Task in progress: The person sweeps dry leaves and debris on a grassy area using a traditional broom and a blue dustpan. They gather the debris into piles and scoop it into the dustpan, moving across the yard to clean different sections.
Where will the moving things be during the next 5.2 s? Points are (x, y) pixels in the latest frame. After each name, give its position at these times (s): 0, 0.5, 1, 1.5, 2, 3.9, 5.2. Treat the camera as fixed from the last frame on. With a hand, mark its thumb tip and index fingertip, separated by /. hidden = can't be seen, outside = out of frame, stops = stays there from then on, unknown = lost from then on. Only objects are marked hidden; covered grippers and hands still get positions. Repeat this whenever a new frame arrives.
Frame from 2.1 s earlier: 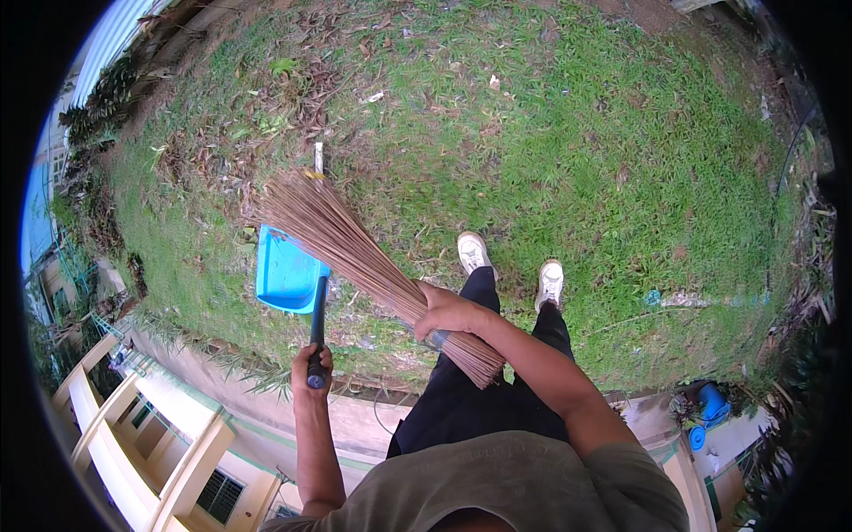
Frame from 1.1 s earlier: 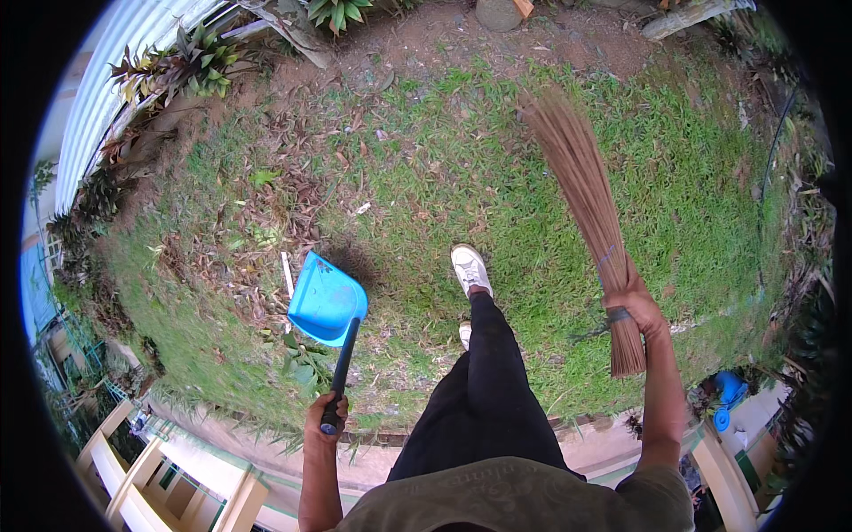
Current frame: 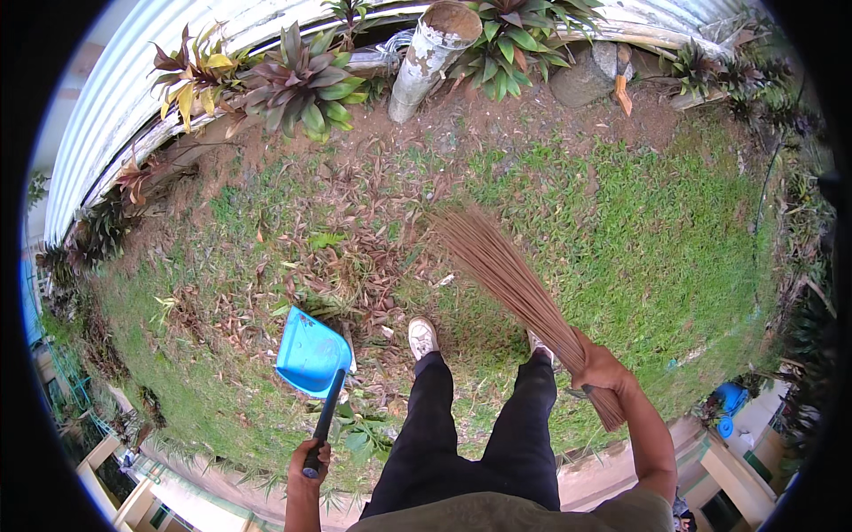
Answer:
brown stick broom: (530, 306) (528, 232) (570, 155) (567, 198) (390, 307) (347, 333) (411, 449)
blue dustpan with black handle: (313, 355) (306, 319) (320, 289) (284, 295) (227, 298) (239, 303) (253, 335)
pile of dry brown leaves: (339, 286) (339, 286) (339, 286) (339, 286) (308, 280) (329, 312) (335, 306)
left hand: (312, 437)/(323, 441) (304, 408)/(312, 410) (319, 383)/(331, 387) (281, 387)/(292, 390) (238, 390)/(245, 392) (212, 373)/(219, 378) (243, 369)/(246, 374)
right hand: (575, 382)/(577, 323) (545, 287)/(555, 247) (569, 205)/(584, 173) (597, 265)/(600, 215) (445, 374)/(441, 310) (389, 387)/(383, 341) (416, 493)/(433, 462)

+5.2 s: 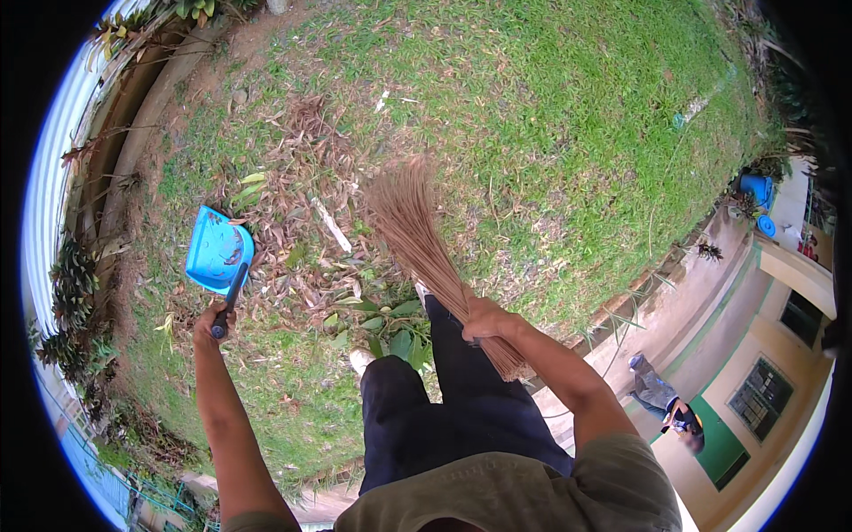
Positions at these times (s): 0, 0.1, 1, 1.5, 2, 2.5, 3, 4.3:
brown stick broom: (437, 270) (453, 293) (508, 402) (359, 403) (473, 423) (390, 405) (385, 182) (338, 366)
blue dustpan with black handle: (218, 253) (222, 253) (214, 284) (242, 304) (238, 307) (236, 379) (290, 392) (257, 358)
branch with broad green leaves: (390, 329) (390, 329) (390, 329) (391, 347) (366, 323) (322, 312) (323, 322) (323, 322)
pile of dry brown leaves: (304, 206) (304, 206) (304, 206) (304, 206) (304, 206) (304, 206) (304, 206) (276, 324)
sprig of long yellow-green leaves: (249, 190) (249, 190) (249, 190) (249, 190) (249, 190) (249, 190) (249, 190) (257, 349)
left hand: (224, 300)/(229, 305) (223, 303)/(228, 307) (219, 334)/(220, 335) (229, 375)/(229, 374) (235, 383)/(236, 382) (280, 468)/(278, 464) (313, 473)/(314, 470) (295, 427)/(294, 426)
right hand: (477, 333)/(478, 280) (510, 366)/(505, 308) (487, 438)/(504, 415) (349, 432)/(365, 412) (451, 449)/(462, 434) (419, 460)/(426, 420) (397, 235)/(410, 184) (420, 413)/(390, 360)

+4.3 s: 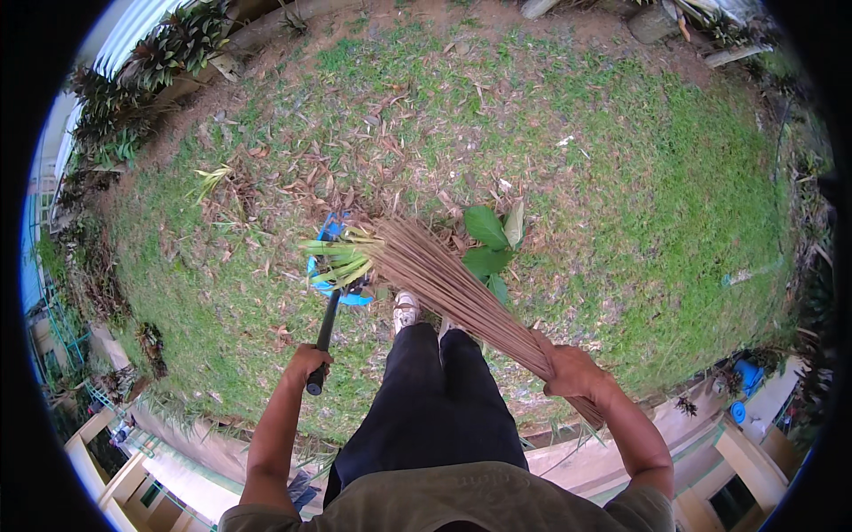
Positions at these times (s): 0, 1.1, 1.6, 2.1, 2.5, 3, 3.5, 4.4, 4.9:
brown stick broom: (479, 313) (315, 333) (390, 190) (370, 214) (404, 140) (301, 304) (198, 294) (258, 239) (229, 345)
blue dustpan with black handle: (339, 263) (274, 276) (264, 257) (273, 243) (272, 242) (251, 263) (160, 265) (157, 222) (165, 226)
pile of dry brown leaves: (379, 246) (308, 255) (290, 233) (290, 217) (300, 213) (275, 251) (195, 247) (204, 219) (204, 219)
flat pale wooden stick: hidden (357, 238) hidden hidden hidden (367, 216) stops
sprig of long yellow-green leaves: (339, 257) (282, 213) (270, 216) (270, 216) (270, 216) (265, 215) (183, 223) (193, 171) (193, 171)
left hand: (331, 360)/(327, 359) (269, 348)/(270, 349) (271, 331)/(272, 332) (278, 330)/(278, 329) (278, 326)/(277, 328) (268, 340)/(269, 342) (183, 335)/(184, 337) (142, 280)/(141, 280) (143, 272)/(142, 272)
right hand: (551, 386)/(542, 328) (331, 405)/(354, 358) (403, 258)/(429, 202) (404, 256)/(410, 215) (419, 198)/(438, 154) (313, 361)/(331, 329) (208, 346)/(221, 304) (246, 277)/(269, 257) (212, 396)/(241, 378)

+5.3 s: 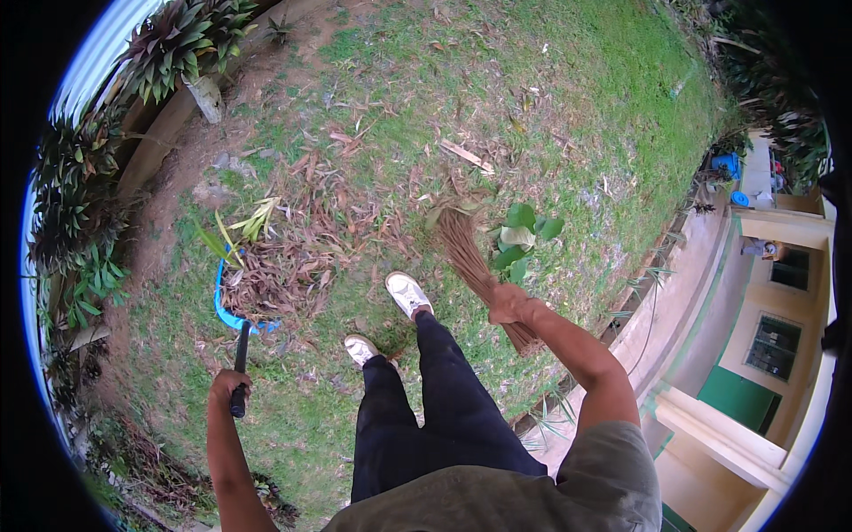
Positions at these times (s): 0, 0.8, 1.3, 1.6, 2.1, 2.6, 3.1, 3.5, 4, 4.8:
brown stick broom: (482, 277) (557, 271) (568, 235) (526, 222) (453, 252) (321, 348) (381, 202) (300, 309) (268, 366) (282, 449)
blue dustpan with black handle: (248, 289) (254, 279) (252, 286) (249, 285) (236, 294) (224, 301) (216, 300) (215, 304) (218, 315) (201, 410)
branch with broad green leaves: (516, 239) (507, 235) (398, 218) (384, 234) (384, 234) (277, 281) (274, 295) (269, 305) (261, 323) (256, 383)
pile of dry brown leaves: (282, 270) (282, 270) (282, 270) (282, 270) (282, 270) (243, 290) (224, 291) (223, 296) (231, 301) (213, 381)
flat pale wooden stick: (467, 157) (467, 157) (467, 157) (467, 157) (314, 184) (291, 207) (268, 235) (251, 260) (230, 290) (203, 380)
sprig of long yellow-green leaves: (220, 241) (220, 241) (220, 241) (220, 241) (220, 241) (220, 241) (220, 241) (220, 241) (206, 266) (172, 337)
tuft of narrow pale yellow leaves: (256, 218) (256, 218) (256, 218) (256, 218) (256, 218) (256, 218) (256, 218) (235, 227) (222, 235) (205, 279)
left hand: (249, 383)/(245, 384) (254, 379)/(248, 381) (257, 384)/(253, 386) (261, 384)/(257, 387) (261, 389)/(257, 391) (241, 376)/(239, 381) (233, 374)/(233, 378) (232, 375)/(231, 379) (246, 392)/(244, 393) (244, 455)/(246, 457)
right hand: (501, 315)/(498, 283) (574, 304)/(575, 271) (622, 303)/(616, 261) (521, 261)/(531, 245) (511, 318)/(502, 275) (340, 391)/(344, 359) (396, 254)/(407, 225) (309, 348)/(323, 327) (288, 410)/(296, 391) (320, 489)/(312, 451)

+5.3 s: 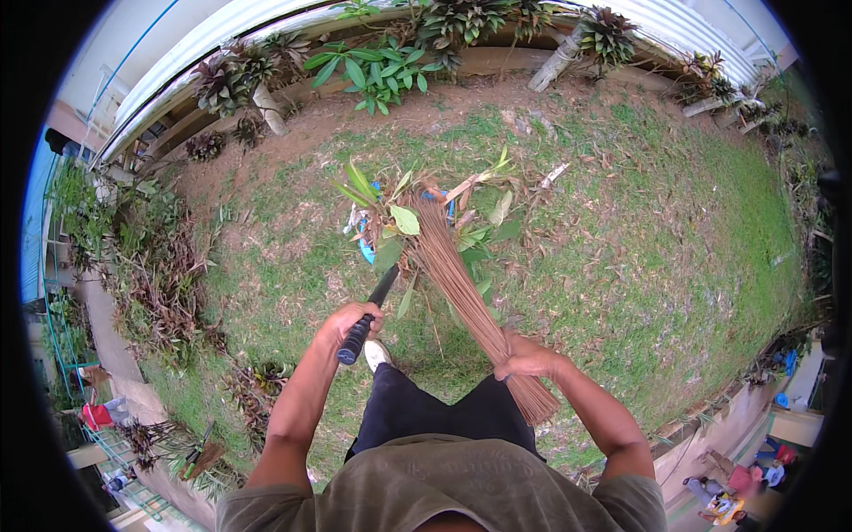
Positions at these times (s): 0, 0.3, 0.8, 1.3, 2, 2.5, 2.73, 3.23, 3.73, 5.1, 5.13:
brown stick broom: (469, 303) (344, 309) (213, 267) (121, 288) (161, 267) (202, 268) (221, 260) (286, 224) (386, 213) (634, 286) (644, 293)
blue dustpan with black handle: (395, 223) (266, 239) (169, 242) (101, 286) (102, 279) (48, 268) (47, 244) (179, 175) (312, 123) (528, 207) (536, 208)
branch with broad green leaves: (466, 239) (345, 248) (216, 226) (121, 263) (129, 299) (143, 300) (143, 300) (143, 300) (143, 300) hidden hidden
pile of dry brown leaves: (410, 217) (290, 232) (184, 237) (106, 278) (123, 284) (129, 280) (129, 280) (129, 280) hidden hidden hidden
flat pale wooden stick: (461, 188) (302, 194) (171, 189) (95, 239) hidden hidden hidden hidden hidden hidden hidden
sprig of long yellow-green leaves: (361, 188) (263, 208) (159, 245) (81, 294) (130, 249) (132, 247) (132, 247) (132, 247) hidden hidden hidden
tuft of narrow pale yellow leaves: (493, 169) (408, 200) hidden hidden hidden hidden hidden hidden hidden hidden hidden
left hand: (379, 307)/(378, 311) (270, 327)/(269, 331) (178, 312)/(178, 315) (108, 340)/(109, 342) (113, 318)/(110, 321) (93, 317)/(88, 326) (95, 284)/(93, 297) (169, 245)/(167, 246) (275, 180)/(273, 179) (487, 198)/(482, 199) (493, 199)/(489, 201)
right hand: (498, 371)/(499, 335) (373, 376)/(385, 338) (228, 299)/(241, 268) (131, 304)/(138, 287) (155, 287)/(171, 277) (189, 291)/(212, 279) (204, 297)/(225, 290) (262, 300)/(295, 279) (355, 263)/(387, 259) (668, 343)/(653, 321) (676, 352)/(662, 330)

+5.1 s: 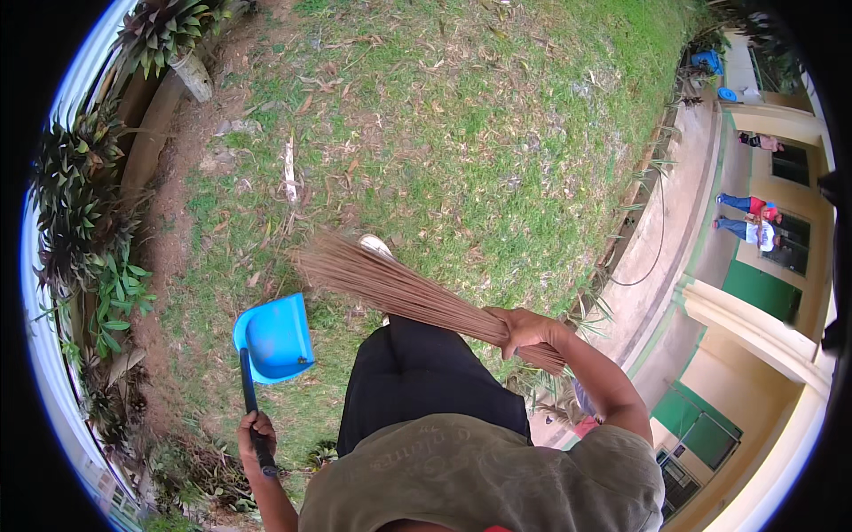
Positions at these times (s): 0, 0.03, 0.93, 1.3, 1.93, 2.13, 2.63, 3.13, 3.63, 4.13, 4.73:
brown stick broom: (426, 299) (443, 294) (617, 243) (526, 230) (594, 93) (547, 100) (569, 27) (625, 11) (550, 39) (532, 79) (509, 119)
blue dustpan with black handle: (274, 339) (279, 332) (384, 371) (426, 340) (452, 214) (460, 189) (457, 114) (447, 77) (457, 61) (458, 48) (438, 77)
left hand: (250, 413)/(250, 420) (252, 410)/(253, 417) (386, 425)/(388, 430) (436, 390)/(437, 394) (480, 297)/(487, 299) (480, 263)/(488, 266) (497, 184)/(510, 189) (499, 131)/(510, 137) (514, 91)/(501, 99) (528, 87)/(526, 92) (512, 119)/(517, 123)
right hand: (501, 351)/(479, 307) (517, 353)/(497, 308) (618, 269)/(613, 257) (567, 255)/(542, 230) (596, 112)/(589, 110) (613, 118)/(582, 102) (580, 46)/(574, 45) (660, 35)/(647, 31) (604, 52)/(567, 45) (578, 72)/(562, 79) (542, 38)/(542, 40)

